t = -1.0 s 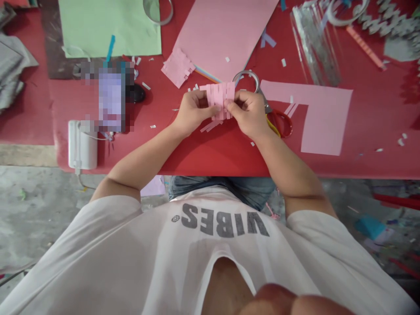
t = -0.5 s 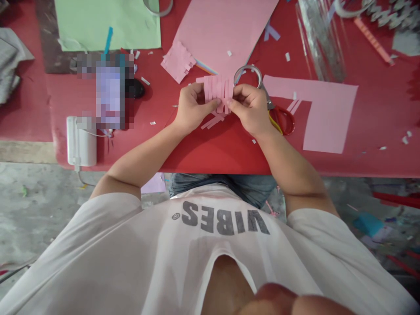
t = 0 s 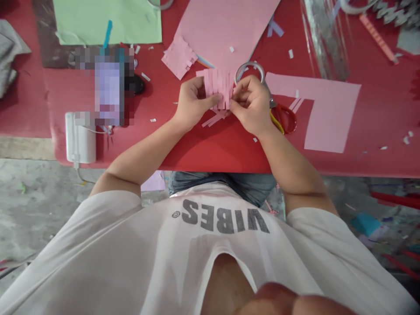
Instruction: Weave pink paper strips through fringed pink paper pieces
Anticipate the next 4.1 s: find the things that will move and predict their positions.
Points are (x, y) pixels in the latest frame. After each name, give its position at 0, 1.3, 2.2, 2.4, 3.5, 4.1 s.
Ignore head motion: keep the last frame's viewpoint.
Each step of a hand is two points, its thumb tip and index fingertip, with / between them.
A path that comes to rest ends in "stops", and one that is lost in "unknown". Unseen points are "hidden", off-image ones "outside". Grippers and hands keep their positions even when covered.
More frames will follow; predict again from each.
pink fringed paper weaving: (218, 88) (216, 90) (219, 96) (221, 95) (217, 91) (221, 95)
left hand: (223, 93)/(217, 90) (211, 74)/(221, 75) (217, 85)/(222, 89) (223, 90)/(223, 87) (229, 99)/(224, 104) (231, 101)/(227, 105)
right hand: (228, 103)/(232, 94) (227, 100)/(232, 104) (232, 93)/(236, 101) (235, 90)/(238, 99) (237, 92)/(237, 97) (238, 90)/(239, 95)

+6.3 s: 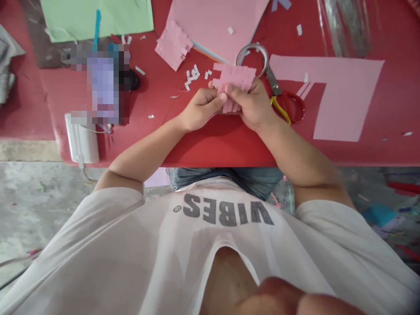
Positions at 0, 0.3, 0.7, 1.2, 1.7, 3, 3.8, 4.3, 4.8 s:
pink fringed paper weaving: (234, 85) (238, 82) (236, 86) (236, 86) (235, 80) (235, 82) (235, 83) (224, 79) (224, 79)
right hand: (229, 87)/(223, 95) (230, 86)/(228, 91) (228, 89)/(227, 90) (228, 90)/(223, 87) (224, 86)/(225, 96) (220, 91)/(222, 93) (220, 90)/(222, 93) (243, 75)/(239, 73) (239, 72)/(241, 84)

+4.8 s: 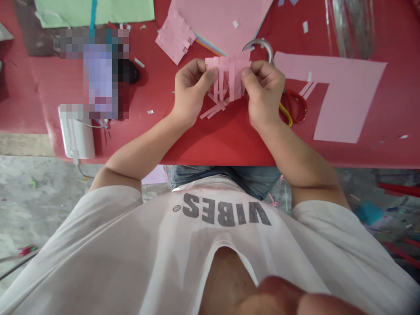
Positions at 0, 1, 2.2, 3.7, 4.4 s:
pink fringed paper weaving: (228, 75) (224, 73) (220, 79) (216, 84) (216, 84)
left hand: (217, 66)/(208, 81) (217, 62)/(219, 80) (221, 75)/(217, 88) (232, 89)/(227, 86) (230, 88)/(224, 86)
right hand: (245, 68)/(245, 81) (235, 77)/(236, 94) (233, 76)/(237, 86) stops

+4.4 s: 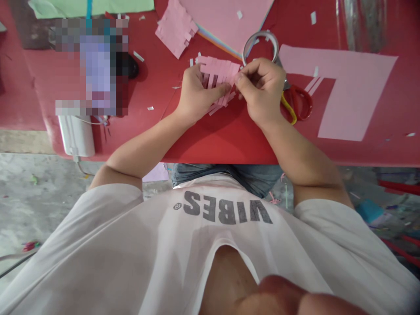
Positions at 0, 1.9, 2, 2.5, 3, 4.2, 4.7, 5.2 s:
pink fringed paper weaving: (219, 79) (233, 120) (232, 118) (231, 117) (221, 81) (240, 82) (246, 81) (243, 80)
right hand: (234, 72)/(240, 82) (228, 105)/(235, 109) (228, 106)/(233, 108) (227, 103)/(234, 106) (233, 81)/(241, 89) (232, 79)/(227, 86) (237, 73)/(233, 74) (228, 80)/(231, 80)

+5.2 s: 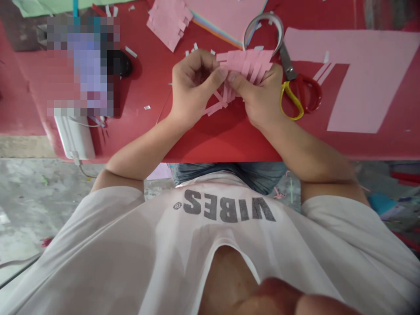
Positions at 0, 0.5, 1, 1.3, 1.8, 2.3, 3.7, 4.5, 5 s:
pink fringed paper weaving: (243, 72) (244, 73) (246, 71) (246, 71) (241, 76) (236, 73) (230, 83) (239, 76) (238, 73)
left hand: (225, 64)/(215, 77) (225, 65)/(214, 77) (223, 64)/(213, 76) (222, 69)/(216, 76) (227, 73)/(221, 66) (226, 68)/(220, 66) (233, 81)/(225, 88) (230, 95)/(223, 74) (231, 90)/(220, 78)
right hand: (227, 73)/(230, 72) (227, 73)/(230, 78) (227, 73)/(231, 83) (227, 72)/(231, 83) (225, 79)/(227, 87) (253, 51)/(255, 87) (239, 74)/(249, 91) (258, 59)/(264, 80) (256, 58)/(262, 79)

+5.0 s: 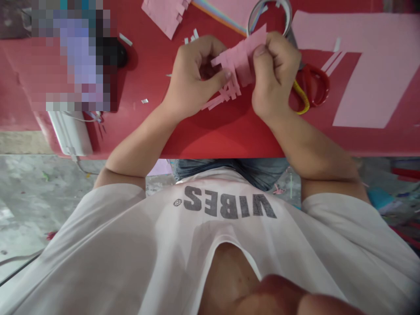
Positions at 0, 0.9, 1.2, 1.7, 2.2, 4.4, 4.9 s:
pink fringed paper weaving: (241, 62) (245, 64) (246, 83) (244, 84) (247, 74) (237, 43) (238, 46)
left hand: (233, 81)/(221, 68) (231, 93)/(226, 70) (232, 102)/(233, 82) (233, 90)/(234, 70) (230, 81)/(227, 56) (215, 35)/(213, 50) (216, 38)/(215, 51)
right hand: (261, 45)/(267, 69) (230, 93)/(223, 79) (231, 95)/(224, 104) (228, 86)/(226, 108) (226, 88)/(223, 82) (236, 53)/(234, 55) (254, 43)/(262, 45)

